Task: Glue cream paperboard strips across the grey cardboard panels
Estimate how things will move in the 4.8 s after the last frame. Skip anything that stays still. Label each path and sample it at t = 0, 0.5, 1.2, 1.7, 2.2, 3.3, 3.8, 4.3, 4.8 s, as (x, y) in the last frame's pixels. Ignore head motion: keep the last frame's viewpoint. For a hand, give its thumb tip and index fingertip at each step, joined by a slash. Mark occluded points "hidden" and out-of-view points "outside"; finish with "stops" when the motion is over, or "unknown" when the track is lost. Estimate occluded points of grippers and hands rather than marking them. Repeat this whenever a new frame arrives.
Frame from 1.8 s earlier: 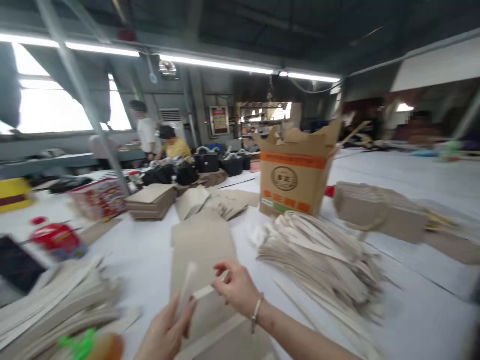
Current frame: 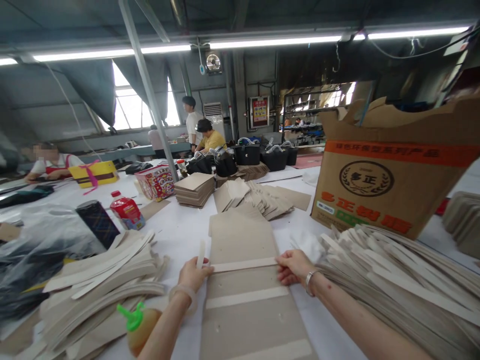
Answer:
narrow cream paperboard strip: hidden hidden hidden hidden hidden hidden hidden outside (241, 237)
bunch of narrow cream strips: (200, 260) (200, 258) (200, 258) (199, 260) (200, 258) (251, 319) hidden (181, 356) (202, 235)
right hand: (274, 259)/(281, 262) (275, 259)/(281, 263) (273, 259)/(279, 262) (272, 260)/(279, 263) (273, 261)/(280, 263) (262, 332)/(266, 304) unknown

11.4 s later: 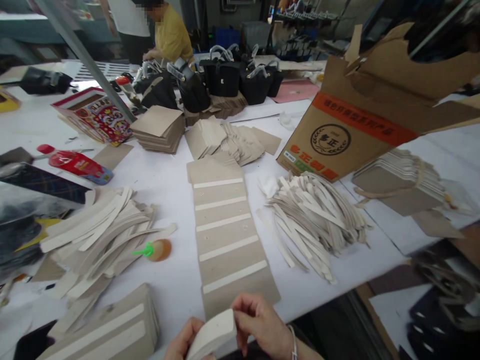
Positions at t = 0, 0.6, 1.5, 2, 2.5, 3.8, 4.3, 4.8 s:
bunch of wide cream strips: (212, 336) (206, 314) (202, 296) (203, 298) (202, 307) (201, 297) stops
wide cream paperboard strip: hidden (237, 316) (242, 291) (243, 292) (243, 302) (243, 292) stops
right hand: (228, 313)/(234, 322) (268, 296)/(272, 304) (271, 277)/(272, 286) (271, 277)/(273, 286) (272, 288)/(275, 293) (270, 278)/(273, 285) stops

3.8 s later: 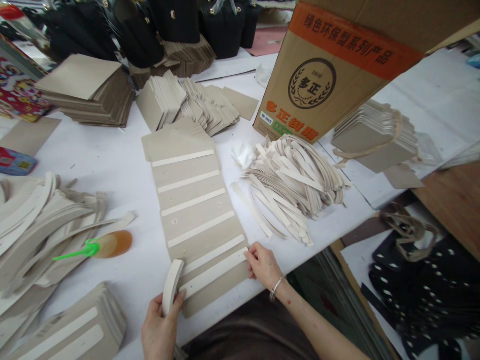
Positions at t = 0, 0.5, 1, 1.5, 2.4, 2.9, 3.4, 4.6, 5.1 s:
bunch of wide cream strips: (172, 285) (173, 283) (172, 285) (171, 286) (173, 284) (182, 301) (183, 295) (192, 288) (149, 275)
left hand: (182, 290)/(173, 296) (181, 290)/(174, 296) (179, 291)/(173, 295) (179, 292)/(173, 296) (180, 291)/(172, 296) (187, 314)/(187, 306) (173, 299)/(197, 299) (196, 298)/(198, 298) (163, 283)/(160, 289)
right hand: (247, 252)/(250, 259) (247, 253)/(250, 260) (245, 253)/(249, 260) (244, 252)/(249, 260) (241, 257)/(244, 256) (194, 283)/(197, 271) (195, 283)/(194, 269) (196, 276)/(203, 279) (227, 243)/(233, 247)

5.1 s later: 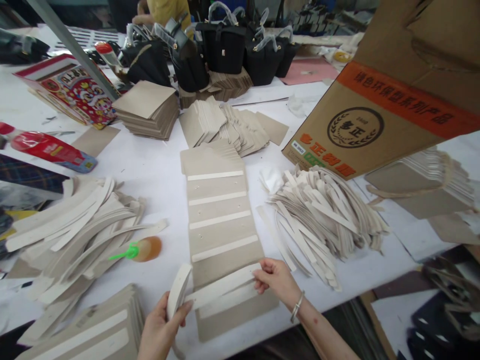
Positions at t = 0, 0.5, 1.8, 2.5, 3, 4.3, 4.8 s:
bunch of wide cream strips: (179, 289) (186, 268) (186, 264) (186, 265) (187, 264) (189, 264) (201, 277)
wide cream paperboard strip: (223, 286) (228, 264) (231, 261) (227, 262) (226, 263) (225, 263) (228, 254)
left hand: (191, 300)/(185, 306) (200, 276)/(194, 283) (199, 271)/(192, 276) (196, 274)/(193, 277) (195, 273)/(193, 277) (199, 272)/(194, 277) (210, 293)/(209, 287)
right hand: (253, 271)/(257, 276) (259, 254)/(262, 263) (261, 252)/(262, 260) (258, 253)/(262, 262) (257, 253)/(261, 262) (254, 253)/(255, 254) (220, 265)/(220, 252)

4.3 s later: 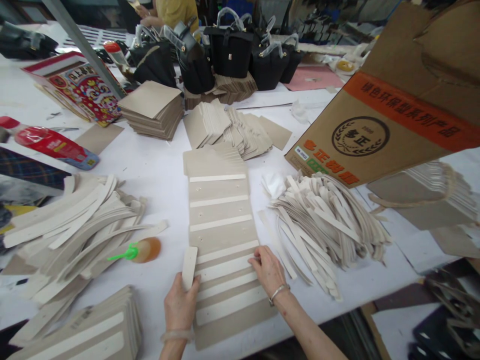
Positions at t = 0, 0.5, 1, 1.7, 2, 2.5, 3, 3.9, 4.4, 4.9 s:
bunch of wide cream strips: (189, 268) (201, 282) (205, 283) (184, 248) (183, 237) (185, 233) stops
wide cream paperboard strip: hidden hidden hidden (223, 248) (222, 238) stops
left hand: (198, 276)/(194, 282) (211, 300)/(209, 292) (201, 282)/(216, 292) (196, 258)/(190, 260) (195, 244)/(189, 247) (196, 240)/(189, 244) (194, 240)/(189, 244) stops
right hand: (255, 259)/(255, 260) (221, 270)/(222, 256) (218, 271)/(214, 258) (251, 235)/(258, 240) (252, 230)/(256, 237) stops

